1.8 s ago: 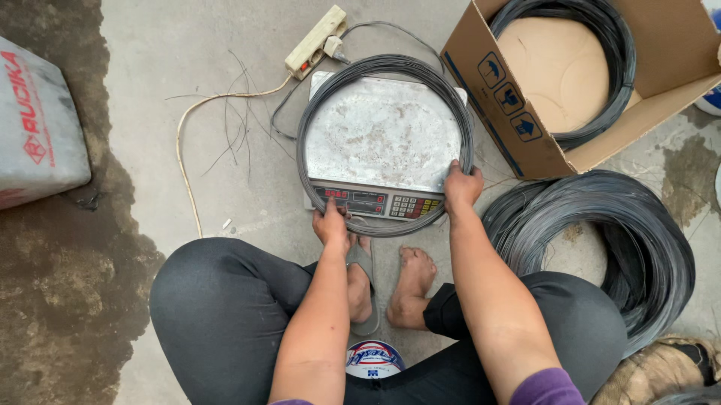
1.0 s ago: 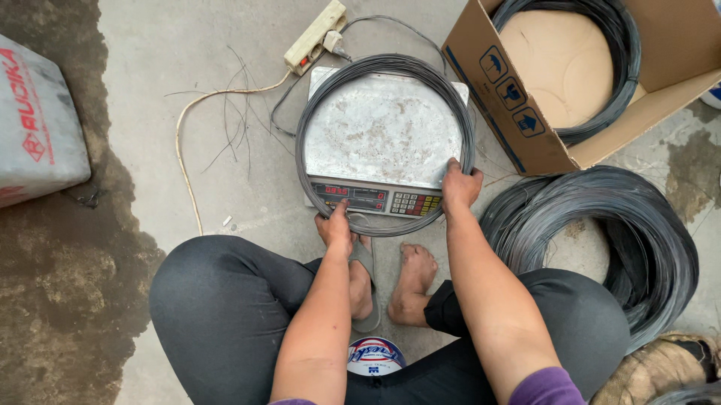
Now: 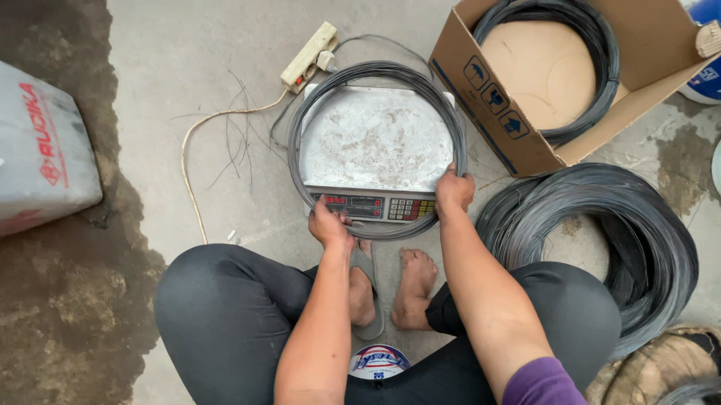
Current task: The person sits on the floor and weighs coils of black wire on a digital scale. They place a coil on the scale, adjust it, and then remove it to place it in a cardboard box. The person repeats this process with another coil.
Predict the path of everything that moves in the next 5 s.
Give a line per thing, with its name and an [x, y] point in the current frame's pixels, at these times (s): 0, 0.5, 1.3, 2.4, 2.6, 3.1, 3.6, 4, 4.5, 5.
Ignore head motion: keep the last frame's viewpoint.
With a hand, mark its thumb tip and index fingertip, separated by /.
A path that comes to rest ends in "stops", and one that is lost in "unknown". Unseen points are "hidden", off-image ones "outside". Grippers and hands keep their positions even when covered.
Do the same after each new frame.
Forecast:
thin coil of black wire: [377, 151] [380, 157] [374, 168] [354, 67] [372, 70] [400, 35] [388, 57] [421, 69] [415, 89] [430, 66]
left hand: [323, 197]/[326, 207] [323, 203]/[327, 211] [303, 203]/[303, 212] [256, 164]/[251, 163] [232, 82]/[217, 84] [250, 17]/[247, 34] [250, 20]/[234, 52] [277, 6]/[254, 20] [280, 52]/[263, 70] [312, 23]/[300, 42]
right hand: [454, 163]/[462, 175] [452, 165]/[461, 173] [449, 182]/[452, 193] [441, 108]/[432, 132] [499, 79]/[480, 105] [552, 26]/[529, 56] [552, 5]/[537, 53] outside/[594, 35] [584, 11]/[583, 55] outside/[586, 25]

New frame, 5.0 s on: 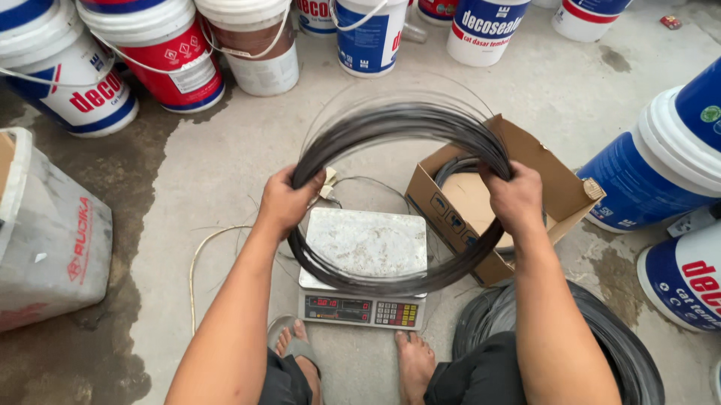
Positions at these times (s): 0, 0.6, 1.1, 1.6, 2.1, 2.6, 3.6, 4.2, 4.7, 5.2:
thin coil of black wire: [399, 199] [373, 211] [365, 219] [375, 223] stops
left hand: [327, 172]/[317, 181] [315, 204]/[280, 175] [346, 187]/[333, 192] [351, 199]/[362, 188] [365, 197]/[362, 187] [370, 204]/[365, 189] [367, 200]/[355, 188] stops
right hand: [481, 168]/[489, 182] [433, 191]/[440, 201] [422, 203]/[434, 202] [413, 194]/[408, 179] [403, 207]/[408, 161] [420, 199]/[408, 179] [412, 195]/[411, 180] [415, 193]/[412, 177] [412, 199]/[415, 181] [413, 200]/[411, 182]

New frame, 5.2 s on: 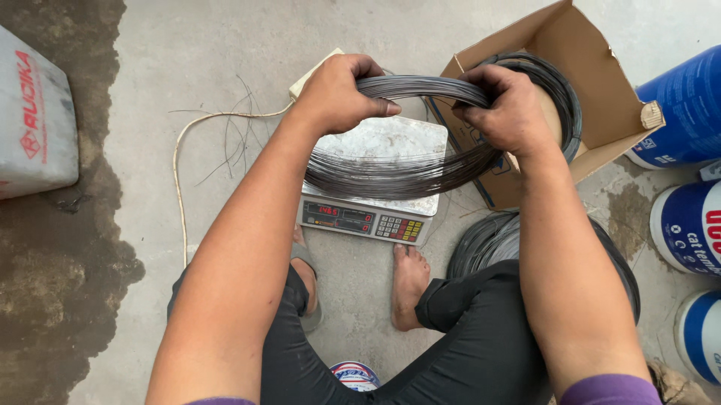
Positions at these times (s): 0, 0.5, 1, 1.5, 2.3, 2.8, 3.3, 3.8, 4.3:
thin coil of black wire: [403, 137] [394, 138] [390, 141] [387, 140] [400, 143] [414, 146] [415, 147] [421, 149] [427, 153]
left hand: [397, 111]/[383, 91] [400, 100]/[389, 95] [408, 103]/[388, 99] [407, 103]/[387, 100] [395, 103]/[383, 98] [417, 111]/[383, 111] [406, 74]/[389, 119] [437, 107]/[405, 118] [445, 125]/[455, 87]
right hand: [456, 112]/[458, 87] [461, 110]/[455, 88] [462, 112]/[458, 95] [416, 137]/[445, 43] [406, 91]/[415, 97] [433, 78]/[441, 82] [426, 76]/[429, 81] [432, 71]/[439, 70] [429, 70]/[435, 74]

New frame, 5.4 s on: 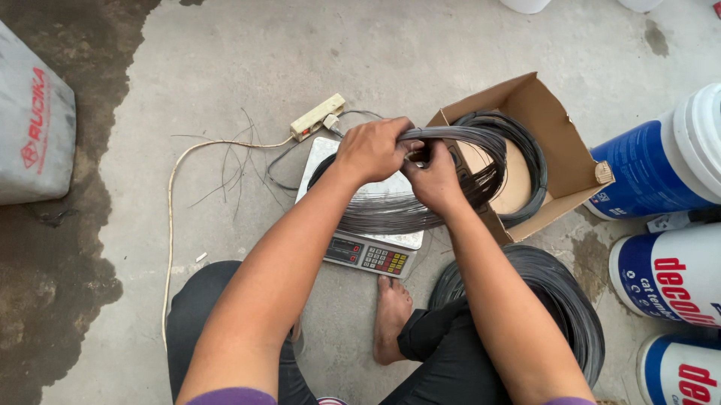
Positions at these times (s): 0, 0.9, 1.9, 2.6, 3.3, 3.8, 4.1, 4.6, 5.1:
thin coil of black wire: [408, 180] [410, 179] [413, 194] [415, 191] [415, 178] [424, 193] [424, 197] [423, 189] [419, 183]
left hand: [415, 145]/[410, 137] [417, 154]/[411, 127] [425, 171]/[419, 147] [439, 163]/[424, 148] [420, 144]/[414, 131] [436, 167]/[431, 152] [440, 170]/[445, 150] [429, 156]/[423, 144] [422, 143]/[413, 125]
right hand: [407, 163]/[411, 146] [397, 153]/[389, 160] [442, 138]/[440, 147] [432, 135]/[428, 135] [417, 161]/[427, 156] [438, 146]/[442, 145] [436, 152]/[436, 143] [439, 155]/[442, 137] [415, 141]/[420, 136]

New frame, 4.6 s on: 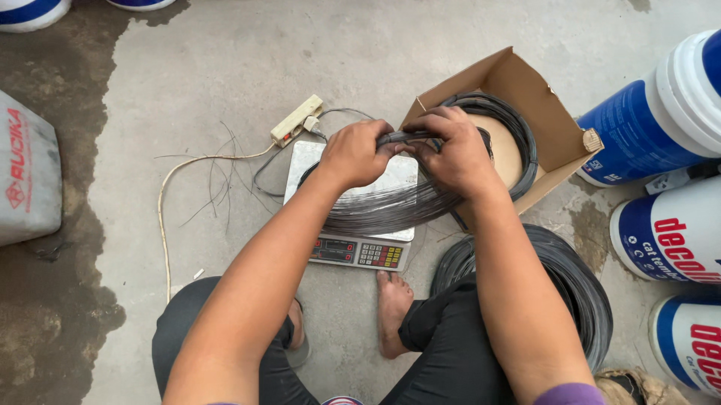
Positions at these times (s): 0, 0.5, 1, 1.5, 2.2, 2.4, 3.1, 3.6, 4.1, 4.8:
thin coil of black wire: [397, 182] [391, 177] [390, 179] [395, 165] [322, 163] [326, 166] [325, 166] [321, 168] [329, 168] [363, 149]
left hand: [398, 148]/[392, 137] [388, 137]/[379, 119] [378, 126]/[372, 124] [371, 143]/[365, 129] [315, 149]/[324, 127] [332, 155]/[321, 131] [352, 145]/[335, 136] [357, 135]/[337, 135] [333, 149]/[343, 124] [367, 125]/[333, 134]
right hand: [407, 147]/[406, 128] [381, 135]/[384, 130] [383, 139]/[387, 125] [446, 121]/[443, 109] [383, 151]/[390, 126] [395, 142]/[396, 113] [373, 133]/[383, 126] [364, 135]/[372, 140] [371, 128]/[378, 107] [415, 110]/[425, 114]

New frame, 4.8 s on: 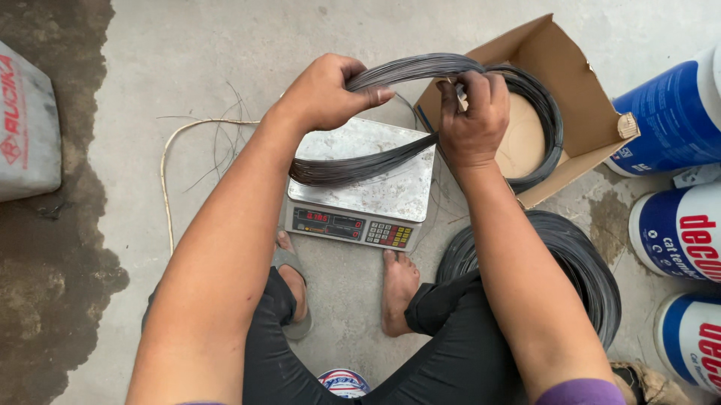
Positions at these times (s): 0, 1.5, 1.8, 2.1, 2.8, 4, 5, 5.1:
thin coil of black wire: [385, 120] [383, 117] [383, 118] [376, 122] [394, 151] [407, 141] [405, 131] [404, 134]
left hand: [392, 93]/[354, 102] [384, 74]/[340, 93] [386, 74]/[346, 93] [385, 67]/[355, 95] [428, 150]/[407, 127] [412, 129]/[386, 112] [407, 103]/[403, 88] [408, 106]/[408, 86]
right hand: [447, 78]/[459, 84] [438, 85]/[446, 78] [433, 98]/[440, 102] [426, 89]/[433, 87] [417, 99]/[422, 93] [387, 155]/[407, 138] [415, 116]/[404, 117] [421, 117]/[412, 116]

